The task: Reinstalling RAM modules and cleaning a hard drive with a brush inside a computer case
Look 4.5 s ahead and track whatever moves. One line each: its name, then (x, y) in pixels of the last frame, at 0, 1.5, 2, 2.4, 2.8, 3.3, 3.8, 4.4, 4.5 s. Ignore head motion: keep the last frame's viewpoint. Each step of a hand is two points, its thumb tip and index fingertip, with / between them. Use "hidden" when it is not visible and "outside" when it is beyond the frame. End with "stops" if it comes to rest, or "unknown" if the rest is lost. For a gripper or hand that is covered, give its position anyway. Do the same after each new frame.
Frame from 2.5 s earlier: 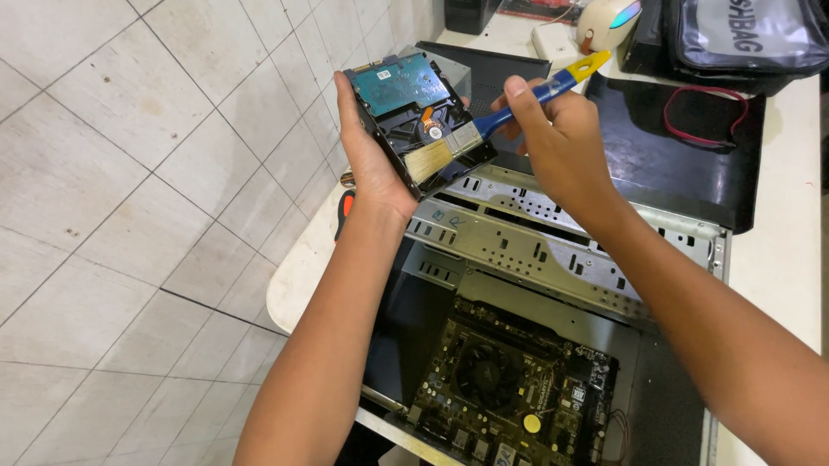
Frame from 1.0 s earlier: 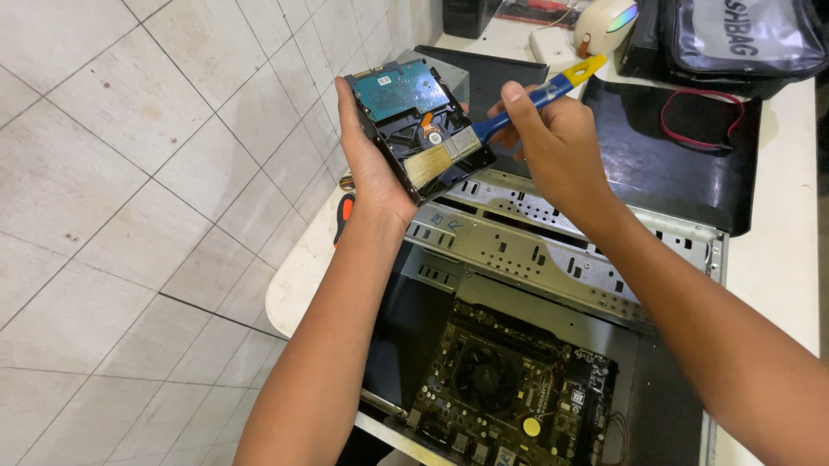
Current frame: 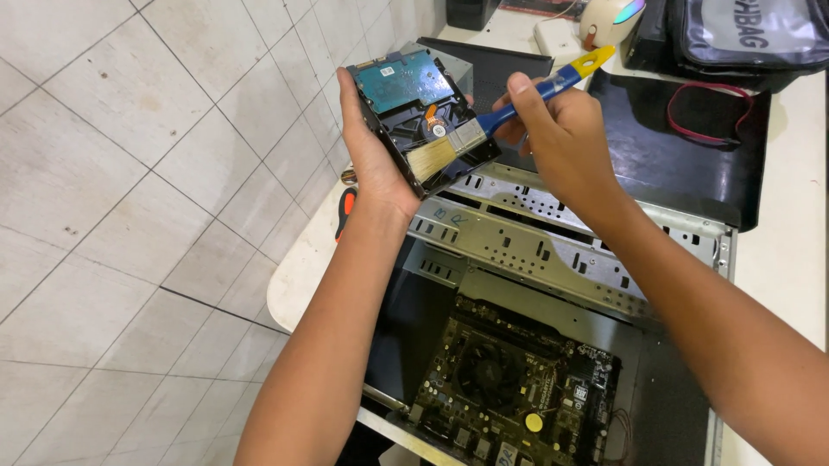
hard drive with teal circuit board: (422, 119) (412, 114) (448, 106) (474, 93) (475, 93) (437, 92) (425, 99) (431, 108) (432, 108)
paintbrush with blue and yellow handle: (508, 113) (733, 416) stops
left hand: (341, 69)/(424, 60) (330, 76)/(417, 58) (369, 47)/(443, 51) (455, 68)/(456, 53) (456, 70)/(456, 52) (436, 74)/(427, 52) (344, 58)/(419, 51) (349, 56)/(416, 62) (347, 56)/(410, 69)

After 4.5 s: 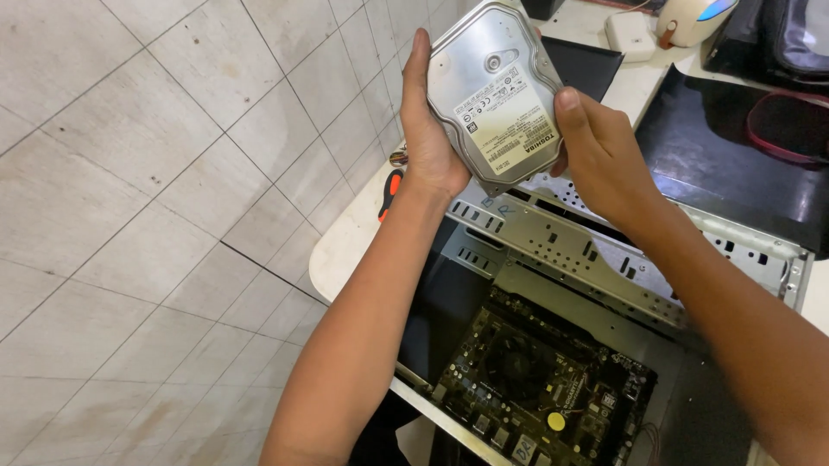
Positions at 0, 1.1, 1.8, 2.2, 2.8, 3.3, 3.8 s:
hard drive with teal circuit board: (495, 96) (486, 83) (535, 63) (673, 121) (681, 417) (631, 414) (620, 423)
left hand: (419, 38)/(478, 55) (386, 54)/(450, 54) (520, 51)/(517, 47) (656, 199)/(682, 121) (753, 260)/(753, 277) (700, 243)/(689, 324) (667, 186)/(673, 242)
right hand: (563, 94)/(536, 142) (531, 118)/(522, 114) (595, 80)/(571, 71) (763, 140)/(623, 104) outside/(663, 418) outside/(591, 392) (607, 461)/(643, 443)

